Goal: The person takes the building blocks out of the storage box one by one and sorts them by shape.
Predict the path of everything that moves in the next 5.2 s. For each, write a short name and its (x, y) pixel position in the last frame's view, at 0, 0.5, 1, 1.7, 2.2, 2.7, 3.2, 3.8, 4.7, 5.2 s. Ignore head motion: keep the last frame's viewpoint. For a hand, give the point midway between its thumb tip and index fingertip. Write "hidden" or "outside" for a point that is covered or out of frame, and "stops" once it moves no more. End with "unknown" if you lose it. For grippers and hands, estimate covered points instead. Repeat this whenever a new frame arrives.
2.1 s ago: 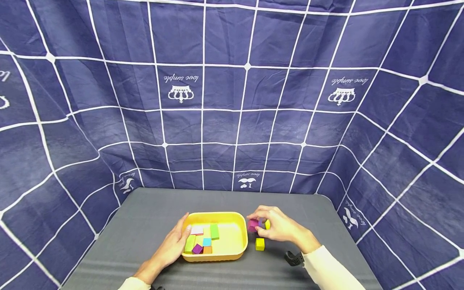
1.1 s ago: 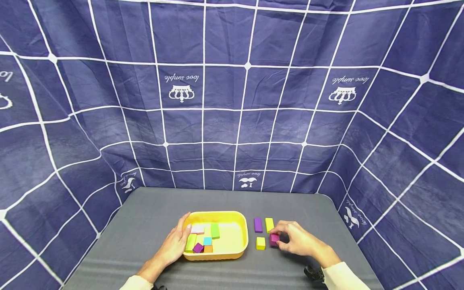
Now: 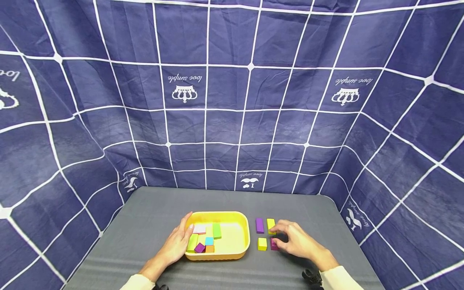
right hand: (270, 240) (256, 233) (237, 225) (218, 227) (211, 235) (211, 240) (211, 241) (212, 240) (214, 237) (217, 235)

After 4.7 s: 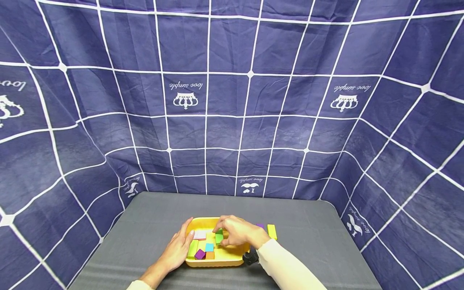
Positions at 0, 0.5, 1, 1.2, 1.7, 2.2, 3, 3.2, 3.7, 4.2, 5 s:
green rectangular block: (219, 237) (222, 235) (229, 231) (231, 230) (240, 227) (249, 226) (264, 225) (267, 225) (276, 228) (281, 231) (284, 233)
right hand: (214, 243) (217, 240) (224, 236) (227, 234) (236, 231) (246, 230) (261, 228) (265, 228) (273, 231) (279, 235) (281, 238)

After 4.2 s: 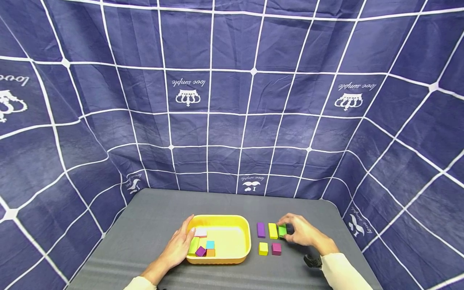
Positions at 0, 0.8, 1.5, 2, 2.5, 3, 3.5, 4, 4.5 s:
right hand: (280, 234) (282, 237) (282, 238) (279, 233) (272, 229) (258, 228) (238, 228) (218, 235) (209, 245)

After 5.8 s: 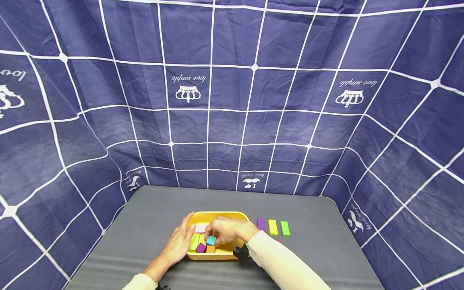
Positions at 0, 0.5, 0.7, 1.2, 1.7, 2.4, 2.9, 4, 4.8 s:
light blue cube block: (211, 240) (215, 237) (218, 236) (229, 233) (240, 232) (260, 233) (275, 235) (291, 244) (290, 244)
right hand: (207, 248) (211, 243) (213, 242) (224, 237) (236, 236) (256, 237) (271, 239) (288, 249) (286, 249)

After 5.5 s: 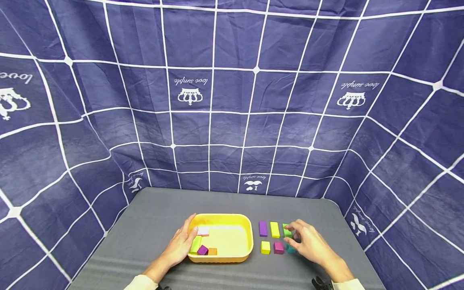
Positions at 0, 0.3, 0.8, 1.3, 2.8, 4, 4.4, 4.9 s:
orange cube block: (212, 251) (212, 251) (212, 251) (212, 251) (218, 242) (245, 231) (258, 231) (279, 235)
left hand: (192, 224) (194, 225) (193, 235) stops
right hand: (284, 239) (267, 234) (238, 232) (215, 238) (212, 246) (241, 233) (255, 234) (278, 238)

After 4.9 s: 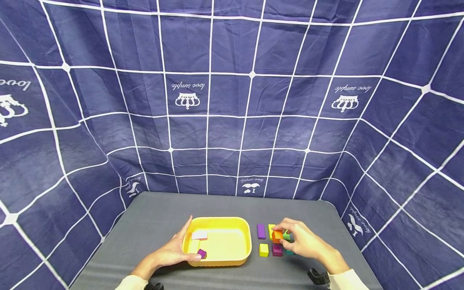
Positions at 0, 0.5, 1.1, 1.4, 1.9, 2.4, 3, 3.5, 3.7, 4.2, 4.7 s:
orange cube block: (277, 236) (295, 239) (305, 247) stops
right hand: (276, 239) (294, 243) (303, 252) (302, 254) (301, 253) (287, 242) (244, 232) (214, 230) (206, 233) (196, 243) (199, 244)

